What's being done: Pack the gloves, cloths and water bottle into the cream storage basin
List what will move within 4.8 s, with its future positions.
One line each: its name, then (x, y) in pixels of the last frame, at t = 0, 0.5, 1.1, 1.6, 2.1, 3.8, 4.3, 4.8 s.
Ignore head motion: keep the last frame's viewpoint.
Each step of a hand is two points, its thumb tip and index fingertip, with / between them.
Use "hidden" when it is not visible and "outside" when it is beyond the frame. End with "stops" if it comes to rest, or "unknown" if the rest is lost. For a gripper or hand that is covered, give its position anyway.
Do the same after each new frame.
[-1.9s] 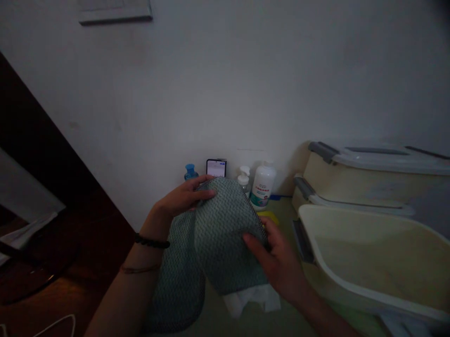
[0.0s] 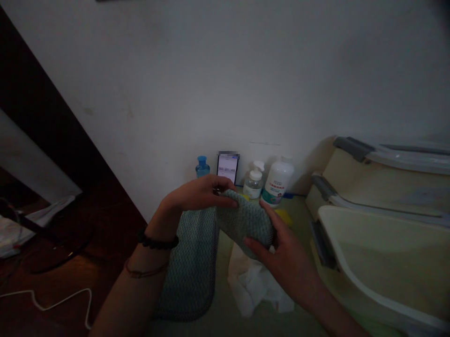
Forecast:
green woven cloth: (245, 221) (241, 225) (384, 219) outside (347, 251) (348, 254) (346, 259) (353, 263)
left hand: (236, 206)/(237, 201) (238, 216)/(232, 205) (272, 209)/(265, 213) (279, 226)/(271, 228) (272, 234)/(266, 234) (344, 230)/(342, 219) (342, 223)/(340, 229) (260, 216)/(257, 209)
right hand: (250, 235)/(263, 203) (260, 229)/(262, 224) (417, 186)/(413, 183) outside/(449, 215) (356, 271)/(352, 273) (366, 288)/(352, 279) (356, 272)/(326, 254) (343, 238)/(324, 224)

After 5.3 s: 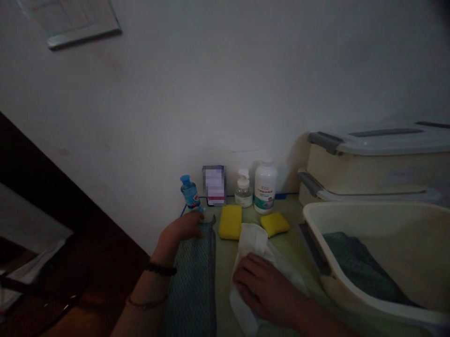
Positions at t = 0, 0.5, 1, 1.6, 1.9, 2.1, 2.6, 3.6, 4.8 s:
green woven cloth: (193, 279) (190, 284) (203, 288) (212, 281) (214, 286) (216, 285) (220, 248) (236, 253) (291, 237)
left hand: (198, 235)/(203, 221) (206, 227)/(208, 228) (231, 228)/(234, 229) (235, 219)/(237, 221) (243, 224)/(243, 223) (244, 221)/(245, 219) (206, 183)/(209, 189) (229, 204)/(226, 209) (201, 177)/(207, 174)
right hand: (238, 285)/(234, 288) (239, 282)/(233, 284) (243, 267)/(240, 262) (250, 255)/(246, 242) (242, 280)/(237, 258) (241, 285)/(235, 268) (245, 332)/(233, 262) (258, 264)/(241, 245) (363, 164)/(367, 126)

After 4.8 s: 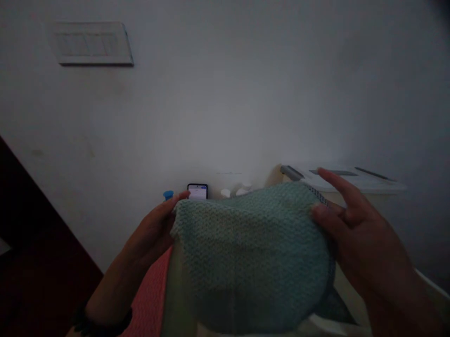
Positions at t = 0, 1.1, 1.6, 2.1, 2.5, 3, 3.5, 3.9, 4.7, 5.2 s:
green woven cloth: (253, 257) (264, 217) (264, 232) (282, 234) (281, 271) (229, 253) (243, 245) (250, 234) (249, 249) (264, 266)
left hand: (184, 197)/(191, 195) (209, 218)/(209, 197) (205, 208)/(208, 211) (203, 205)/(204, 207) (230, 300)/(250, 254) (225, 228)/(226, 213) (225, 226)/(213, 188) (228, 231)/(231, 212) (234, 222)/(229, 215) (243, 239)/(240, 253)
right hand: (304, 201)/(313, 172) (320, 218)/(312, 191) (312, 210)/(314, 224) (320, 197)/(315, 207) (288, 221)/(276, 228) (288, 202)/(256, 204) (272, 222)/(263, 211) (270, 235)/(267, 199) (265, 226)/(264, 216) (271, 235)/(255, 240)

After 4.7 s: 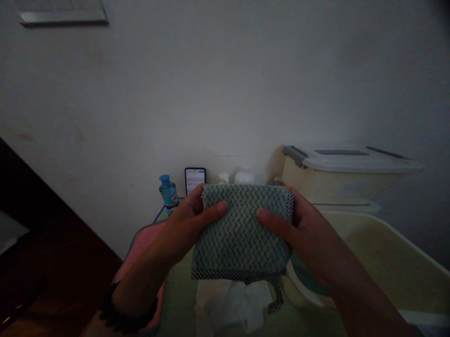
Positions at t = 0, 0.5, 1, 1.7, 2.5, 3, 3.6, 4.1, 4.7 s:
green woven cloth: (243, 232) (259, 249) (261, 251) (241, 240) (255, 233) (242, 242) (318, 226) (376, 246) (307, 260)
left hand: (228, 204)/(223, 198) (238, 222)/(235, 236) (228, 222)/(230, 192) (216, 207)/(217, 193) (217, 199)/(219, 198) (223, 196)/(217, 196) (253, 230)/(246, 231) (266, 249)/(273, 235) (280, 272)/(293, 248)
right hand: (261, 209)/(261, 198) (267, 217)/(250, 222) (278, 279)/(249, 227) (281, 257)/(256, 216) (279, 205)/(262, 198) (260, 239)/(254, 213) (334, 202)/(319, 203) (374, 223)/(362, 226) (313, 285)/(308, 284)

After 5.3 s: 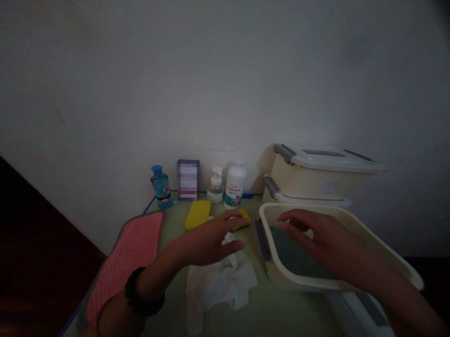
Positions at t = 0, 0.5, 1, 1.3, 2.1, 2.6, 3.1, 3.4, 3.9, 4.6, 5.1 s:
large yellow and green sponge: (198, 215) (200, 215) (202, 213) (197, 206) (200, 208) (197, 211) (195, 214) (195, 218) (189, 222) (188, 229) (191, 225)
left hand: (243, 244)/(253, 220) (202, 225)/(204, 209) (203, 229)/(201, 199) (196, 210)/(201, 197) (199, 215)/(201, 199) (196, 219)/(198, 202) (187, 226)/(197, 202) (188, 228)/(197, 209) (183, 237)/(197, 212) (182, 244)/(191, 221) (184, 242)/(194, 219)
right hand: (283, 224)/(278, 228) (208, 274)/(199, 269) (210, 276)/(202, 275) (210, 276)/(202, 273) (213, 275)/(204, 267) (209, 282)/(202, 286) (208, 282)/(202, 286) (208, 281)/(203, 286) (208, 282)/(203, 286) (208, 283)/(203, 286) (211, 277)/(202, 274)

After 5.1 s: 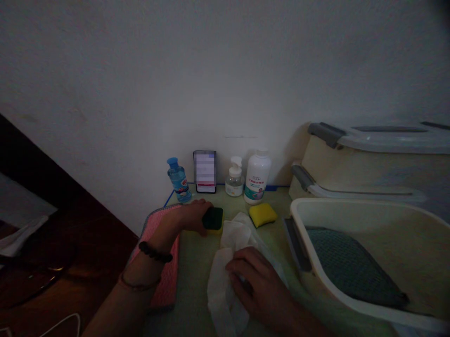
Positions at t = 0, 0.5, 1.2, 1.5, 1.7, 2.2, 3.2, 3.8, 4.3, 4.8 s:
large yellow and green sponge: (210, 220) (209, 207) (210, 207) (210, 207) (210, 207) (215, 209) stops
small yellow sponge: (262, 214) (262, 214) (263, 213) (247, 212) (248, 209) (242, 208) (238, 211) stops
blue water bottle: (179, 181) (179, 181) (179, 181) (179, 181) (179, 181) (179, 181) (179, 181) (182, 183) (180, 173) (191, 185)
left hand: (204, 236)/(213, 212) (210, 216)/(212, 207) (229, 232)/(229, 221) (214, 249)/(220, 243) (210, 238)/(217, 230) (225, 217)/(223, 202) (186, 174)/(160, 155) (195, 175)/(187, 174) (196, 160)/(188, 155) (202, 164)/(201, 169)
right hand: (235, 278)/(225, 273) (236, 272)/(227, 253) (250, 246)/(249, 218) (239, 243)/(238, 219) (236, 246)/(235, 221) (231, 237)/(233, 215) (234, 241)/(231, 218) (234, 241)/(231, 217) (235, 241)/(232, 217) (226, 237)/(233, 209)

